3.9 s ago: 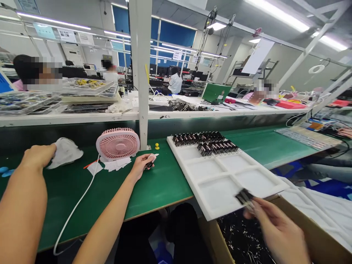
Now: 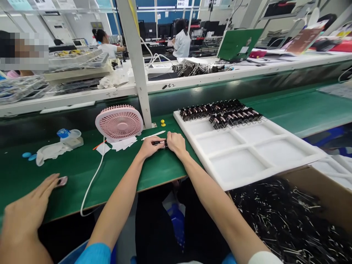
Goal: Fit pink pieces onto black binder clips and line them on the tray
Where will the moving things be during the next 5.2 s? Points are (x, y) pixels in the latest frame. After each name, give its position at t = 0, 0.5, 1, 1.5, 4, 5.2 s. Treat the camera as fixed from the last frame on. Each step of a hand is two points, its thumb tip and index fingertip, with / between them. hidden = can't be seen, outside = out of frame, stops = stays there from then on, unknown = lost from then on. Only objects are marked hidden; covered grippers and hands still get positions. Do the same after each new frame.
pink piece: (162, 143) (179, 134) (218, 120) (214, 119) hidden hidden
black binder clip: (156, 143) (174, 130) (214, 116) (210, 117) hidden hidden
black binder clip: (166, 144) (184, 138) (222, 126) hidden hidden hidden
pink piece: (62, 181) (62, 181) (62, 181) (62, 181) (115, 148) (152, 138)
black binder clip: hidden hidden hidden hidden (314, 163) (165, 135)
left hand: (165, 144)/(166, 140) (146, 125)/(152, 127) (147, 125)/(153, 129) (150, 126)/(155, 130) (127, 148)/(121, 143) (165, 141)/(164, 138)
right hand: (169, 132)/(167, 140) (187, 124)/(184, 137) (221, 120)/(221, 124) (212, 120)/(214, 124) (298, 149)/(286, 147) (167, 124)/(164, 132)

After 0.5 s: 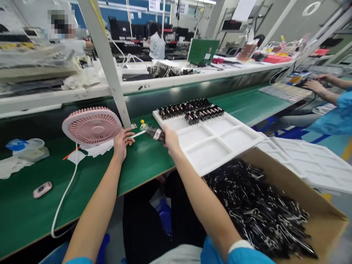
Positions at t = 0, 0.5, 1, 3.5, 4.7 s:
pink piece: (157, 134) (189, 119) (187, 118) hidden hidden
black binder clip: (152, 131) (186, 115) (184, 116) hidden hidden
black binder clip: (162, 137) (193, 123) hidden hidden hidden
pink piece: (42, 190) (42, 190) (42, 190) (88, 155) (128, 141)
black binder clip: hidden hidden hidden (251, 144) (144, 137)
left hand: (123, 129)/(131, 131) (124, 128)/(132, 132) (127, 129)/(134, 133) (104, 155)/(98, 151) (145, 142)/(144, 140)
right hand: (164, 124)/(162, 136) (191, 119)/(192, 122) (186, 119)/(187, 122) (241, 136)/(236, 136) (145, 126)/(144, 134)

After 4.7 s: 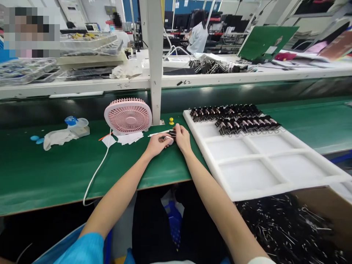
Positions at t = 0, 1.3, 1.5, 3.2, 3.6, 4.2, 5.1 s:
black binder clip: (173, 134) (171, 141) (172, 140) (162, 141) (163, 141) (162, 141) (161, 138)
black binder clip: hidden hidden hidden hidden (314, 188) (175, 138) (177, 134)
left hand: (173, 140)/(171, 137) (173, 138)/(170, 134) (173, 137)/(170, 134) (171, 134)/(166, 128) (172, 137)/(169, 132) (172, 138)/(169, 134) (171, 138)/(170, 135)

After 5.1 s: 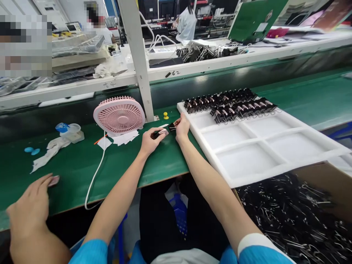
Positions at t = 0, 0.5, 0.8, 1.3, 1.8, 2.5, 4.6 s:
pink piece: (163, 132) (164, 132) (163, 132) (151, 137) (216, 113) (213, 115) hidden
black binder clip: (156, 135) (157, 135) (156, 135) (147, 133) (214, 109) (210, 111) hidden
black binder clip: (172, 128) (166, 133) (162, 136) (155, 142) (215, 118) (214, 120) hidden
pink piece: (53, 180) (53, 180) (53, 180) (53, 180) (53, 180) (53, 180) (94, 159)
left hand: (165, 134)/(164, 130) (167, 134)/(166, 128) (167, 134)/(167, 128) (153, 122)/(154, 125) (154, 122)/(157, 126) (154, 122)/(156, 126) (105, 155)/(99, 155)

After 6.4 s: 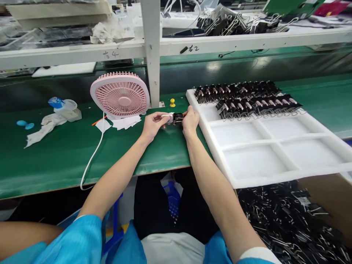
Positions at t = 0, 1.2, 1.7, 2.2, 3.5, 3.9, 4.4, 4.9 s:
pink piece: (169, 118) (169, 116) (163, 117) (165, 115) (171, 127) (171, 125) (169, 124) (164, 122)
black binder clip: (178, 119) (166, 119) (153, 113) (155, 117) (163, 126) (161, 124) (160, 125) (155, 122)
black binder clip: hidden hidden hidden hidden (178, 121) (177, 117) (174, 123) (169, 123)
left hand: (171, 117)/(169, 115) (168, 110)/(163, 108) (154, 106)/(155, 103) (163, 109)/(162, 108) (175, 129)/(173, 123) (174, 126)/(171, 121) (169, 127)/(171, 120) (165, 123)/(167, 117)
right hand: (181, 102)/(179, 113) (179, 123)/(175, 136) (313, 210)/(315, 214) (293, 218)/(303, 218) (180, 111)/(177, 119) (185, 100)/(175, 115) (186, 101)/(178, 116) (177, 104)/(171, 119)

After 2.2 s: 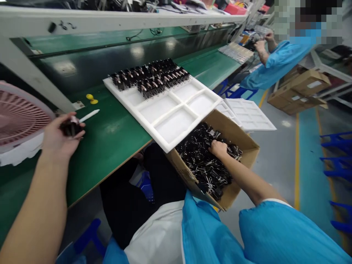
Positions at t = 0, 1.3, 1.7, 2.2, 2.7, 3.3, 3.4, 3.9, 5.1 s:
pink piece: (75, 122) (96, 130) (95, 128) (93, 129) (85, 129) (88, 141) (87, 146) (137, 98) hidden
black binder clip: (70, 129) (84, 135) (81, 133) (83, 135) (74, 134) (83, 139) (84, 144) (133, 93) hidden
black binder clip: hidden (103, 123) (101, 118) (103, 125) (95, 128) (92, 144) (90, 149) (139, 102) hidden
left hand: (75, 116)/(76, 115) (99, 132)/(97, 127) (97, 129)/(95, 125) (95, 132)/(95, 124) (87, 130)/(87, 122) (82, 126)/(88, 134) (82, 126)/(89, 134) outside unknown
right hand: (211, 148)/(214, 145) (96, 111)/(103, 120) (98, 97)/(99, 117) (103, 99)/(104, 116) (89, 105)/(96, 122) (90, 139)/(100, 145) (88, 144)/(98, 148) (136, 96)/(138, 100) (222, 113)/(223, 115)

